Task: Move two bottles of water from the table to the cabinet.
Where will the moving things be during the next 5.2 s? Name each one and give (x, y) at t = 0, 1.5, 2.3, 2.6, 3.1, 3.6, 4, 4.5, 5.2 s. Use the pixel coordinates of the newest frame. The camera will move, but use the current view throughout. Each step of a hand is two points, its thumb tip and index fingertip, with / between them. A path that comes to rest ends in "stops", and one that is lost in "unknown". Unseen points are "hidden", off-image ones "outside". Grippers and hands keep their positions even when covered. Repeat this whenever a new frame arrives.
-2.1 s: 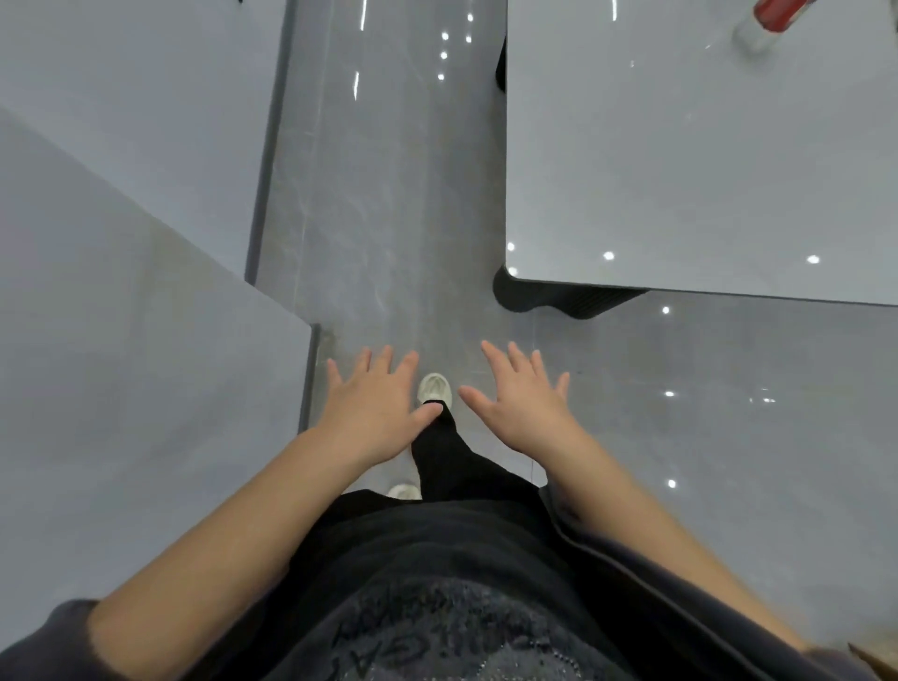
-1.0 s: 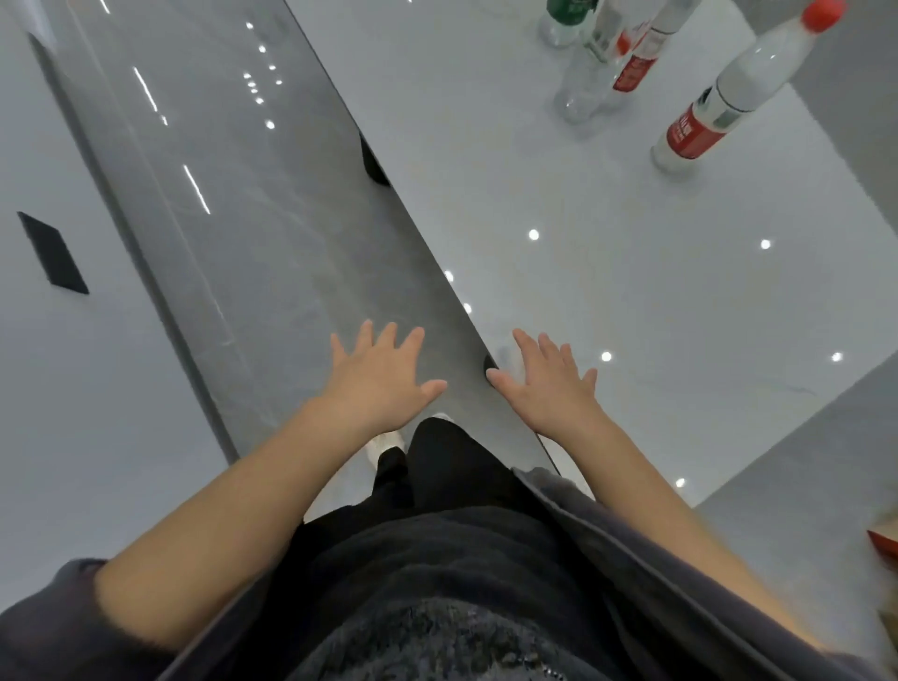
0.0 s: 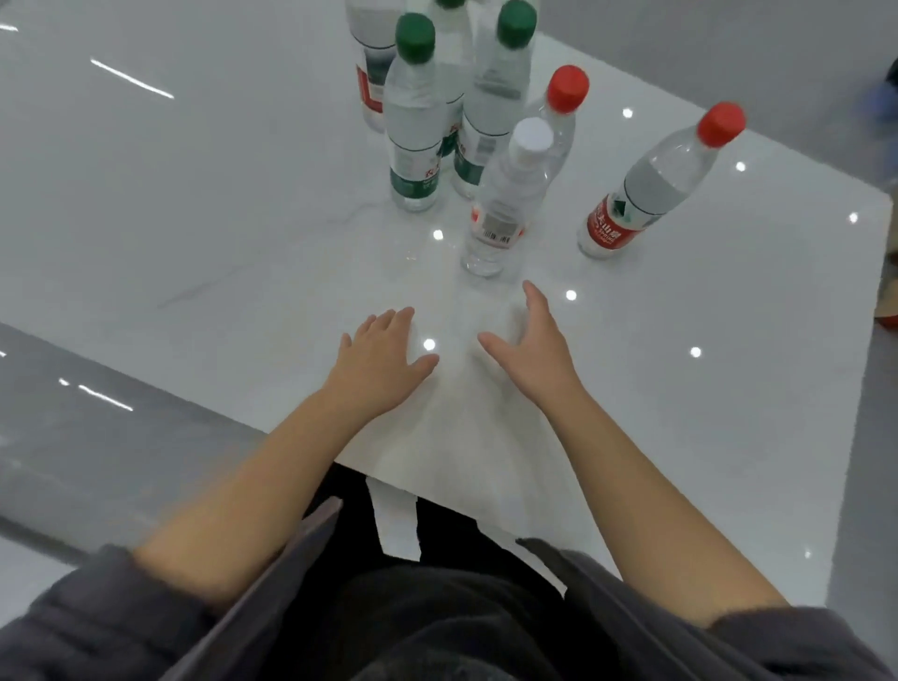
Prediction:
green-capped water bottle: (414, 124) (423, 235) outside hidden hidden hidden hidden hidden hidden
white-capped water bottle with orange label: (505, 202) (504, 309) outside hidden hidden hidden hidden hidden hidden
left hand: (433, 350)/(406, 303) (401, 254)/(403, 207) outside unknown
right hand: (479, 331)/(526, 280) (440, 311)/(483, 304) outside unknown

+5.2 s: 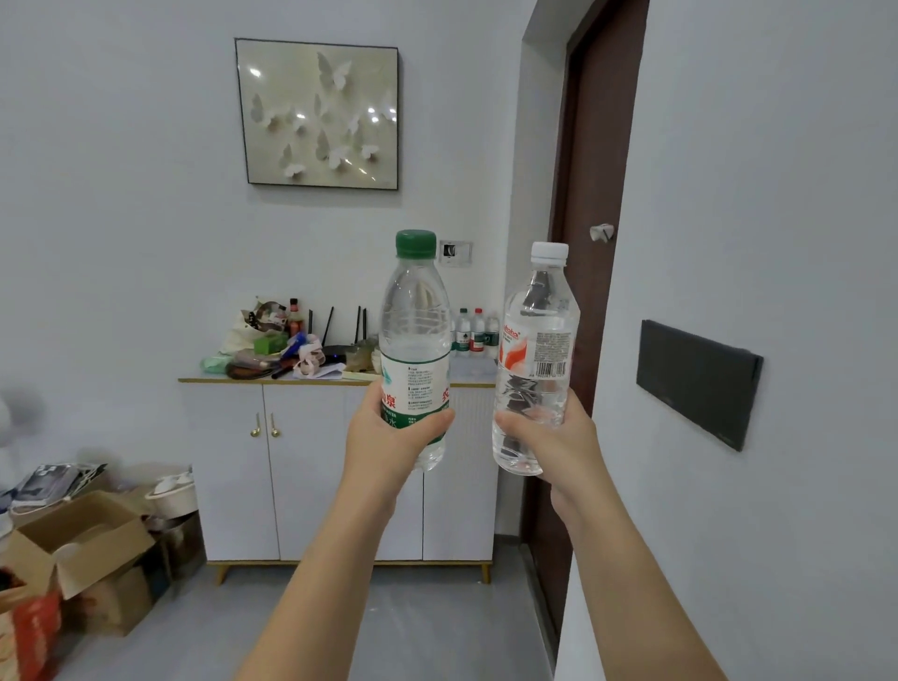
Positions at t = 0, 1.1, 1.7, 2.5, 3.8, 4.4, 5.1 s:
green-capped water bottle: (415, 351) (429, 309) (444, 312) (465, 367) (481, 365) stops
white-capped water bottle with orange label: (535, 361) (491, 293) (489, 298) (487, 337) stops
left hand: (453, 415)/(424, 375) (445, 320)/(434, 307) (456, 319)/(446, 308) (466, 354)/(460, 346) (480, 355)/(472, 344) (483, 354)/(474, 347) (480, 358)/(463, 348)
right hand: (495, 418)/(520, 380) (473, 321)/(485, 303) (475, 322)/(485, 308) (475, 355)/(489, 348) (486, 357)/(497, 348) stops

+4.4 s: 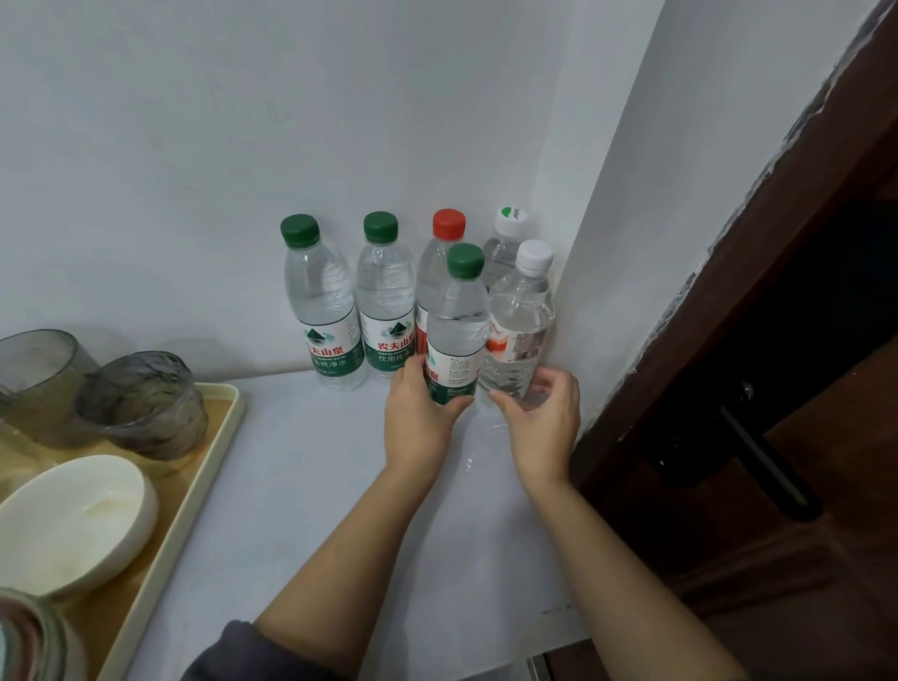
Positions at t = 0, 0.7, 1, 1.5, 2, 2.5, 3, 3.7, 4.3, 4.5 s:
left hand: (471, 396)/(434, 361) (464, 429)/(394, 372) (423, 546)/(329, 492) outside unknown
right hand: (493, 394)/(529, 374) (497, 415)/(539, 375) (443, 523)/(455, 446) outside unknown

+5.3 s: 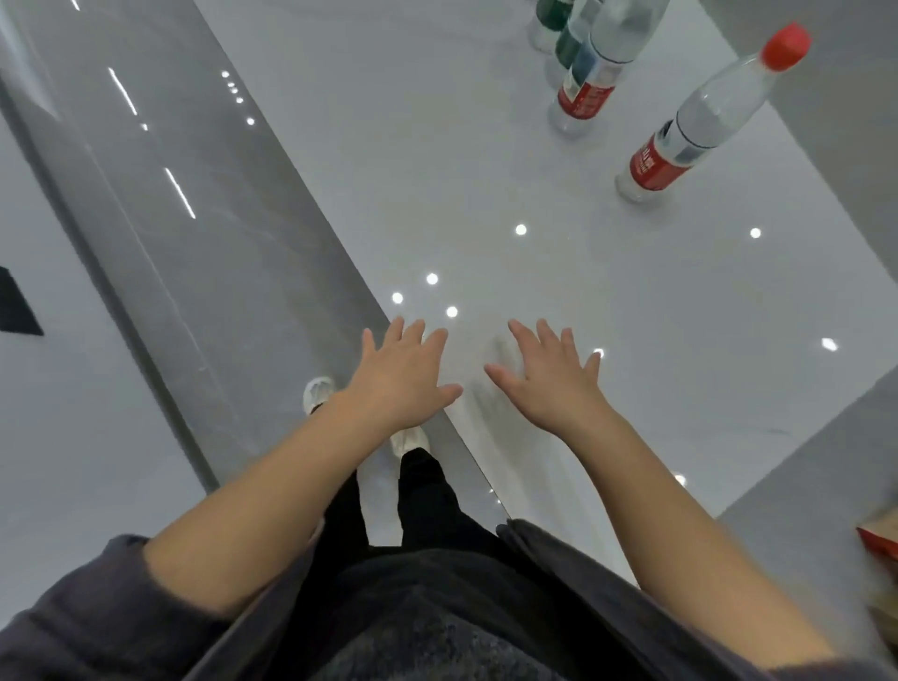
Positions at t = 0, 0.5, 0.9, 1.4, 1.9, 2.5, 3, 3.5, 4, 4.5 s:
red-capped water bottle with landscape label: (600, 63) (600, 63) (600, 63) (600, 63) (629, 83) (546, 168) (364, 300) hidden hidden hidden
red-capped water bottle with mountain logo label: (702, 122) (702, 122) (702, 122) (707, 142) (616, 165) (459, 241) (178, 385) hidden hidden hidden
left hand: (459, 380)/(442, 326) (395, 237)/(412, 198) (427, 164)/(450, 129) (553, 111)/(580, 51) (588, 108)/(606, 71) (498, 179)/(526, 166) (285, 305)/(341, 296) unknown
right hand: (491, 359)/(514, 316) (444, 257)/(489, 247) (504, 176)/(554, 187) (629, 146)/(699, 181) (572, 161)/(583, 160) (445, 219)/(446, 236) (220, 340)/(225, 375) unknown

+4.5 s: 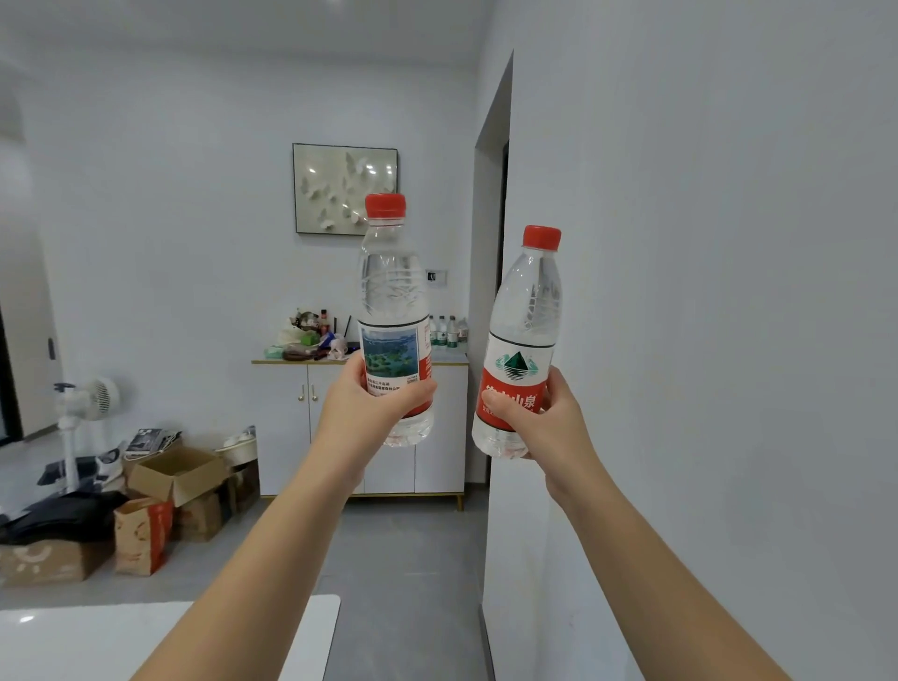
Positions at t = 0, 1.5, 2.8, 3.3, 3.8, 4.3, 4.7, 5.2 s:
red-capped water bottle with landscape label: (396, 323) (417, 324) (409, 318) (416, 314) (423, 315) (425, 319) (430, 328) (426, 347)
red-capped water bottle with mountain logo label: (519, 344) (480, 333) (456, 327) (463, 321) (464, 323) (461, 328) (460, 338) (451, 359)
left hand: (436, 382)/(405, 346) (442, 346)/(428, 331) (418, 328)/(409, 319) (427, 320)/(419, 313) (430, 320)/(424, 313) (430, 321)/(424, 315) (437, 327)/(432, 321) (436, 342)/(430, 339)
right hand: (484, 392)/(517, 359) (461, 348)/(479, 332) (430, 329)/(442, 320) (441, 321)/(450, 313) (441, 321)/(450, 312) (438, 322)/(447, 315) (443, 329)/(450, 322) (440, 344)/(446, 338)

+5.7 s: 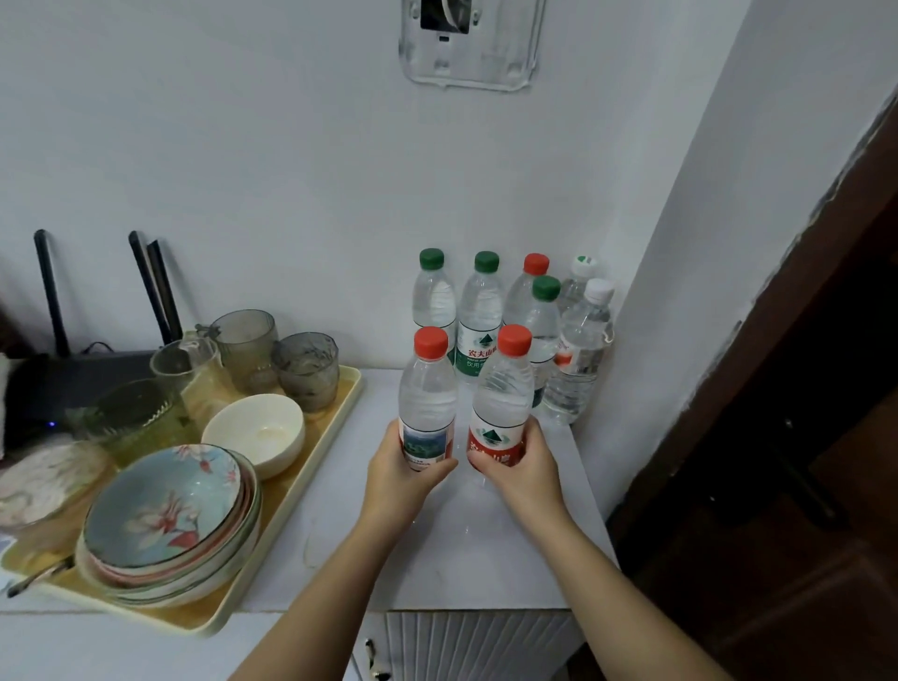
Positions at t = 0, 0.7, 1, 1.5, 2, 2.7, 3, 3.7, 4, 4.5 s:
red-capped water bottle with landscape label: (428, 402) (437, 379) (438, 358) (438, 351) (432, 347) (432, 347) hidden hidden hidden hidden
red-capped water bottle with mountain logo label: (501, 400) (491, 379) (490, 359) (489, 355) (475, 350) (475, 350) hidden hidden hidden hidden
left hand: (454, 465)/(429, 431) (451, 435)/(427, 404) (451, 408)/(429, 382) (451, 399)/(432, 375) (434, 446)/(381, 402) outside outside unknown
right hand: (468, 456)/(498, 416) (469, 436)/(496, 410) (470, 408)/(498, 408) (473, 394)/(489, 404) (472, 455)/(489, 413) outside outside unknown

